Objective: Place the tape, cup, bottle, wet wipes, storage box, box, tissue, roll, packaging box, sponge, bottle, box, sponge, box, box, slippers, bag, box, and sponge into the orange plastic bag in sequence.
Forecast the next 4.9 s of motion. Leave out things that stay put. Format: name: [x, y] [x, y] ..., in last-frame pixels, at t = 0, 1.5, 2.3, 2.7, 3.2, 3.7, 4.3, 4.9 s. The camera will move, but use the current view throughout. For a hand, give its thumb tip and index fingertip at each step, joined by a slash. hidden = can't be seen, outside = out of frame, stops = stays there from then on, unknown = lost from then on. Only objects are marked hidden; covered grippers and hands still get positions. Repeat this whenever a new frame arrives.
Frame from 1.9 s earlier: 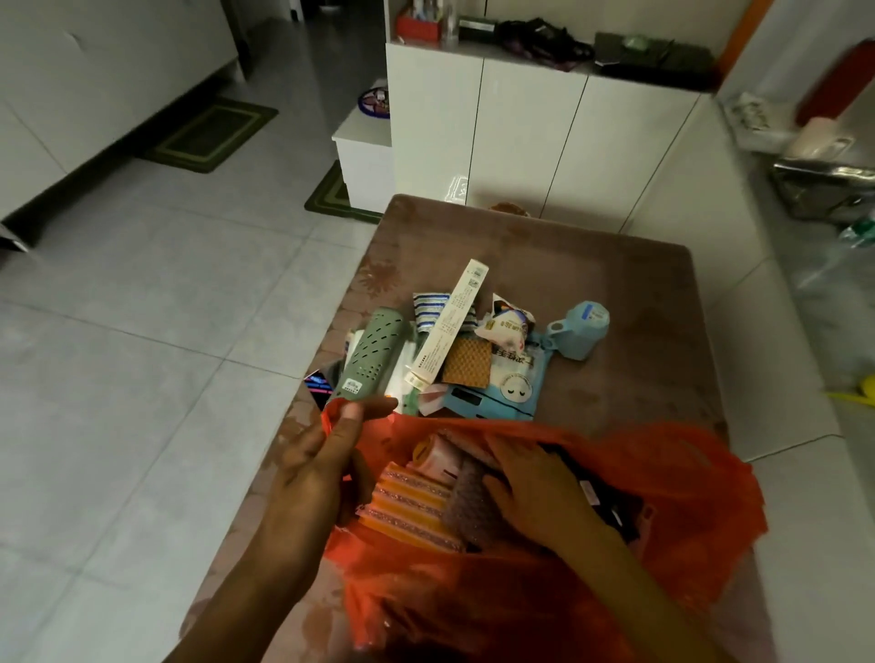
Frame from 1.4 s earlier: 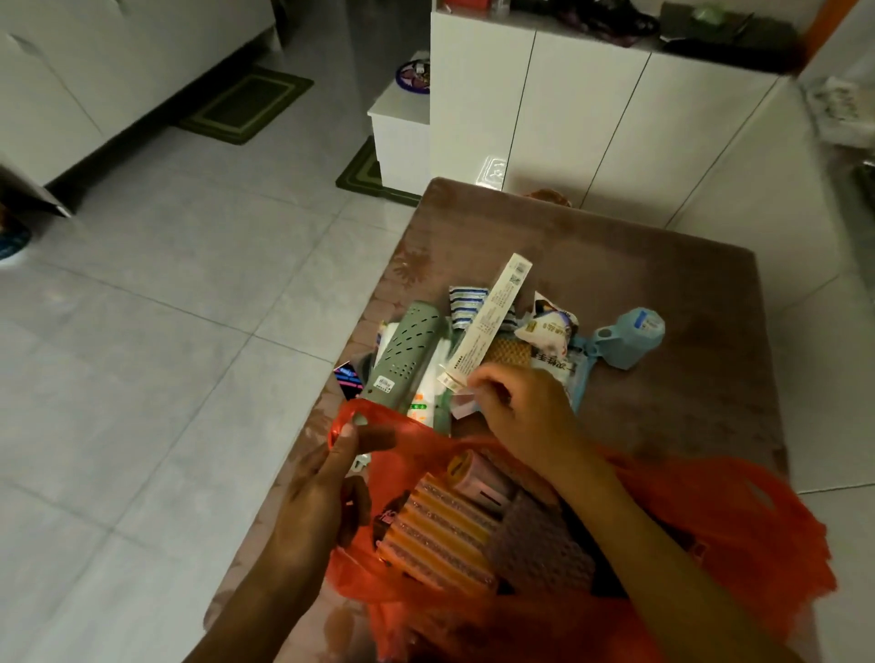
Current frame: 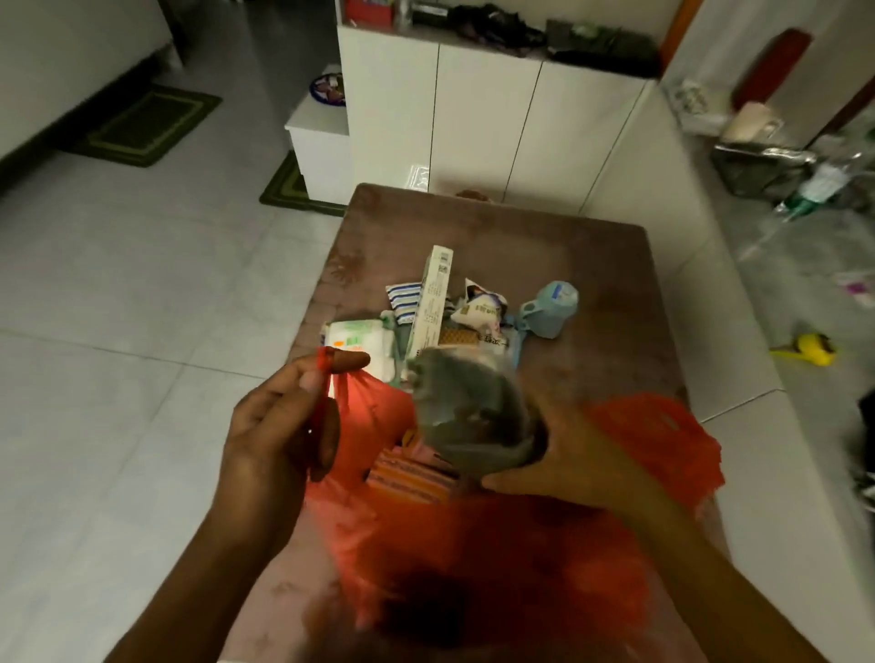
orange plastic bag: [506, 526] [543, 539] [502, 474] [487, 481] [520, 472] [483, 467] [511, 484] [533, 529]
green perforated holder: [472, 410] [500, 533] stops
yellow woven sponge: [459, 338] [459, 338] [458, 351] [507, 346] [466, 438] [480, 441] stops
long white box: [431, 308] [431, 308] [431, 308] [431, 308] [431, 308] [429, 308] [516, 317] [528, 390]
left hand: [313, 373]/[360, 358] [433, 473]/[452, 453] [389, 391]/[411, 390] [359, 382]/[377, 360] [356, 381]/[377, 368] [315, 389]/[347, 395] [342, 363]/[348, 330] [344, 379]/[376, 355]
right hand: [481, 484]/[472, 385] [492, 475]/[496, 425] [470, 394]/[459, 365] [563, 397]/[536, 375] [481, 389]/[478, 398] [405, 350]/[437, 351] [564, 316]/[590, 298] [464, 417]/[463, 333]

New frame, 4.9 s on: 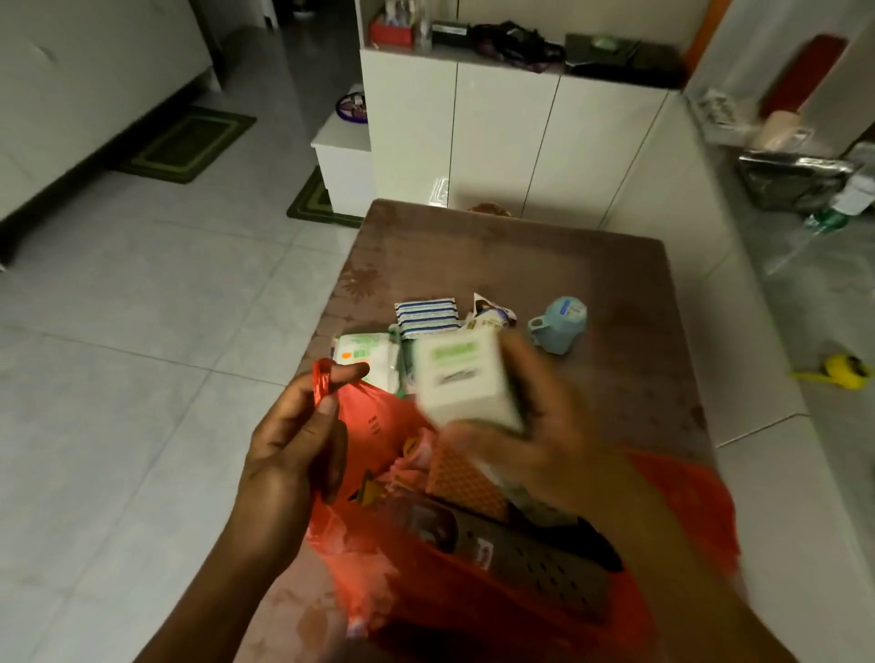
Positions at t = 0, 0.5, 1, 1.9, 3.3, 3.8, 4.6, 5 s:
orange plastic bag: [513, 554] [515, 534] [512, 532] [491, 511] [521, 533] stops
long white box: [485, 417] [489, 507] [483, 499] [473, 530] stops
light blue flat packet: [488, 370] [488, 370] [488, 370] [493, 362] [454, 466] [457, 467] [477, 491] [477, 491]
white and green glove pack: [366, 361] [366, 361] [366, 361] [366, 361] [366, 361] [359, 386] [357, 365] [501, 396]
left hand: [324, 397]/[356, 375] [310, 400]/[334, 377] [384, 413]/[404, 397] [373, 395]/[392, 396] [323, 432]/[352, 435] [347, 433]/[342, 422] [335, 357]/[327, 365] [467, 453]/[470, 421]
right hand: [429, 440]/[434, 356] [435, 514]/[428, 465] [410, 503]/[406, 472] [504, 369]/[508, 368] [413, 486]/[410, 439] [439, 451]/[433, 431] [487, 380]/[487, 363] [529, 365]/[519, 351]

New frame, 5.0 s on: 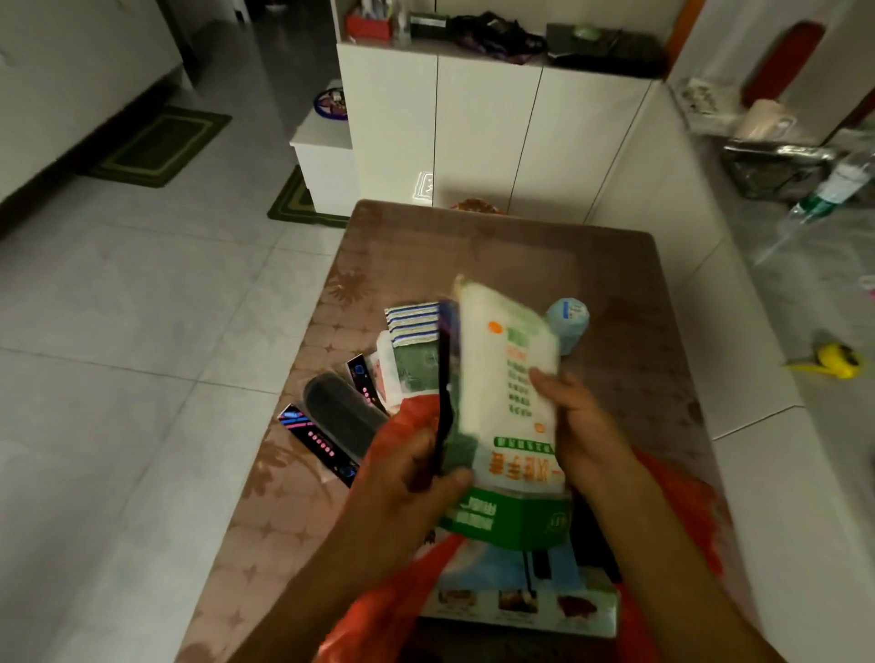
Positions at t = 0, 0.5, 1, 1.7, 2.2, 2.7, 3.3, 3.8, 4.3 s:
orange plastic bag: [526, 554] [511, 572] [522, 574] [522, 531] [507, 504] stops
white and green glove pack: [506, 414] [588, 452] [499, 524] [502, 457] [482, 488] [487, 484] [560, 472] stops
packaged black eye mask: [335, 424] [335, 424] [335, 424] [335, 424] [329, 421] [335, 400] [508, 366] [466, 496] [466, 489]
packaged black eye mask: [365, 381] [365, 381] [365, 381] [365, 381] [365, 381] [365, 381] [365, 381] [365, 381] [334, 385]
left hand: [473, 478]/[474, 443] [418, 523]/[411, 523] [337, 447]/[348, 467] [393, 443]/[407, 460] [333, 447]/[330, 464] [339, 416]/[339, 414] [469, 453]/[469, 476] [327, 428]/[321, 424] [346, 425]/[331, 422]
right hand: [532, 378]/[519, 361] [613, 419]/[605, 399] [479, 476]/[453, 452] [434, 477]/[449, 415] [469, 469]/[462, 463] [498, 481]/[492, 472] [527, 377]/[528, 332] [477, 459]/[474, 421] [513, 496]/[506, 473]

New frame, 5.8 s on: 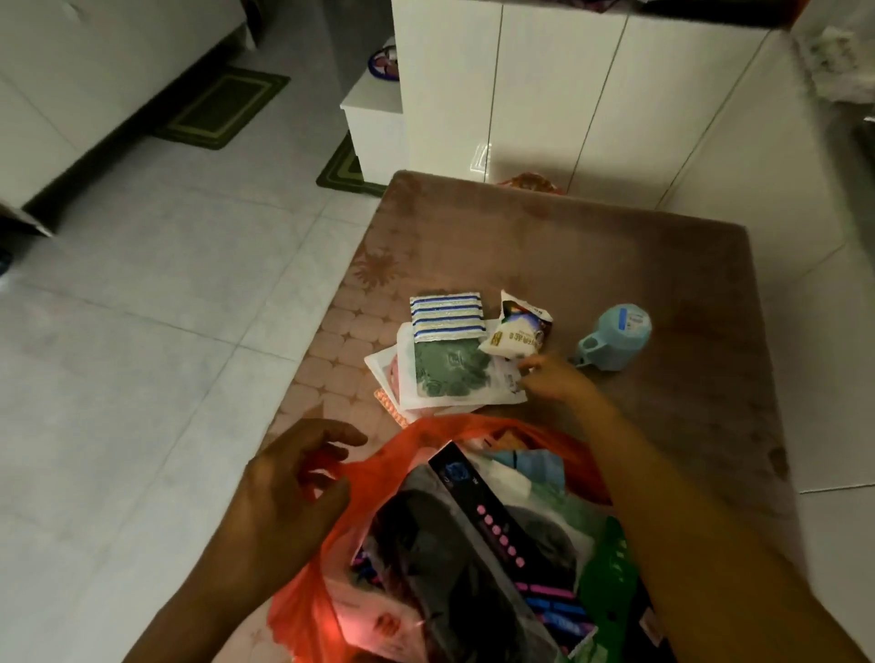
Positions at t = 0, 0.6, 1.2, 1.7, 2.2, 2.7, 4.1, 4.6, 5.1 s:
orange plastic bag: [492, 561] [484, 574] [514, 628] [510, 584] [490, 524] [528, 608] hidden [487, 582] [517, 645]
small white printed pouch: [518, 329] [520, 352] [423, 564] [412, 543] stops
light blue cup: [617, 338] [617, 338] [617, 338] [617, 338] [617, 332] [467, 490] [375, 564] stops
white packet with green pad: [457, 366] [457, 366] [457, 366] [457, 366] [457, 366] [457, 366] [457, 366] [484, 441] [525, 555]
left hand: [350, 479]/[364, 436] [288, 461]/[302, 454] [305, 492]/[338, 490] [385, 481]/[400, 445] [372, 464]/[389, 440] [299, 483]/[333, 446] unknown
right hand: [517, 384]/[515, 365] [556, 402]/[539, 368] [469, 597]/[455, 565] [519, 428]/[503, 418] [557, 340]/[563, 336] [521, 582]/[532, 602] [494, 386]/[493, 385] unknown

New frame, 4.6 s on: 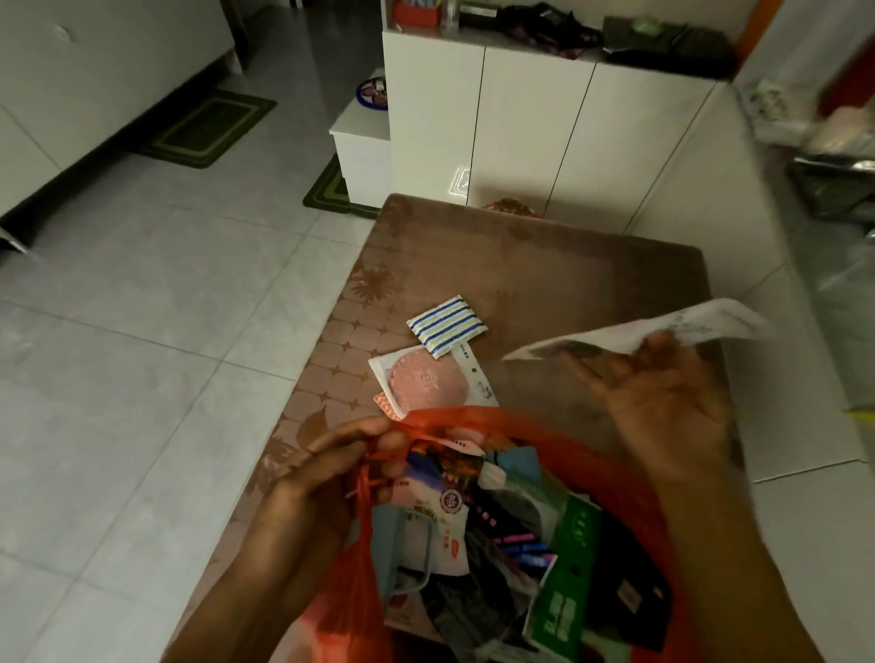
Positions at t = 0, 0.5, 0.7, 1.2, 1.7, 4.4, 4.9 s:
orange plastic bag: [492, 554] [524, 614] [509, 579] [481, 493] [468, 457] [484, 510] [522, 614]
white packet with green pad: [478, 442] [519, 544] [529, 553] stops
blue and white striped sponge: [446, 325] [446, 325] [446, 325] [445, 321] [446, 319] [463, 478] [463, 478]
white packet with pink pad: [431, 380] [431, 380] [431, 380] [431, 380] [431, 380] [488, 321] [541, 552]
left hand: [359, 454]/[388, 431] [346, 456]/[379, 430] [364, 452]/[387, 426] [367, 427]/[383, 406] [366, 432]/[375, 417] [343, 461]/[365, 430] [351, 481]/[386, 437]

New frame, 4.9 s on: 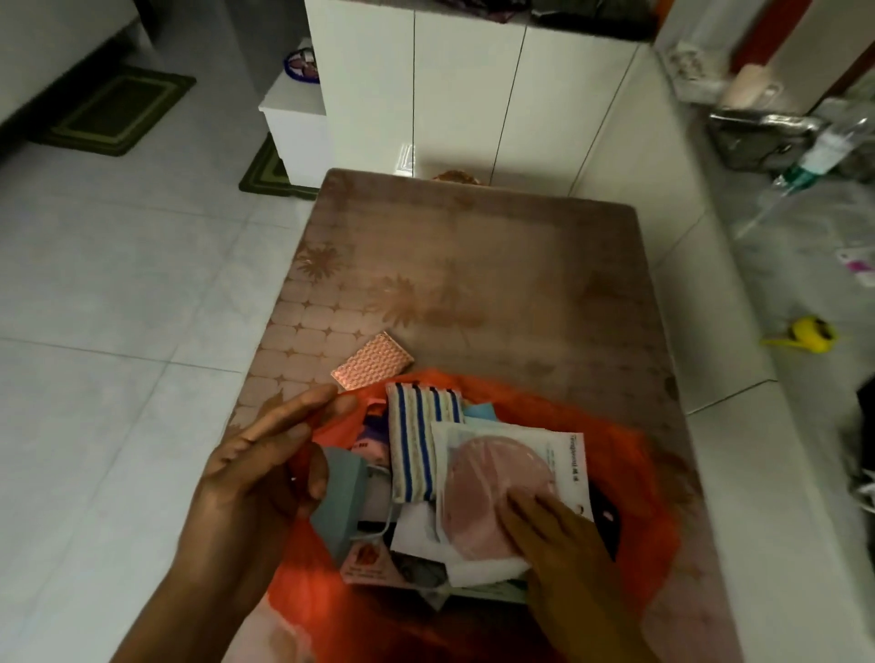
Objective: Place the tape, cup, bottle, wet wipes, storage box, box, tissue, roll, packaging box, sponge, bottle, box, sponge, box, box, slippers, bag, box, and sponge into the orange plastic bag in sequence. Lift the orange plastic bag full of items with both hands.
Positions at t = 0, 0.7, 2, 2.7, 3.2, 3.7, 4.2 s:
orange plastic bag: [479, 533] [436, 455] [484, 618] [516, 588] [502, 533] [567, 383] [563, 362]
pink woven sponge: [372, 362] [360, 366] [468, 516] stops
left hand: [305, 437]/[337, 393] [257, 435]/[289, 414] [362, 441]/[390, 409] [363, 419]/[386, 388] [298, 258]/[329, 235] [365, 157]/[377, 139] [422, 204]/[433, 189]
right hand: [524, 618]/[492, 525] [381, 346]/[366, 327] [600, 464]/[632, 425] [728, 423]/[705, 435] [723, 255]/[705, 239] [854, 176]/[855, 156] [755, 261]/[749, 244]

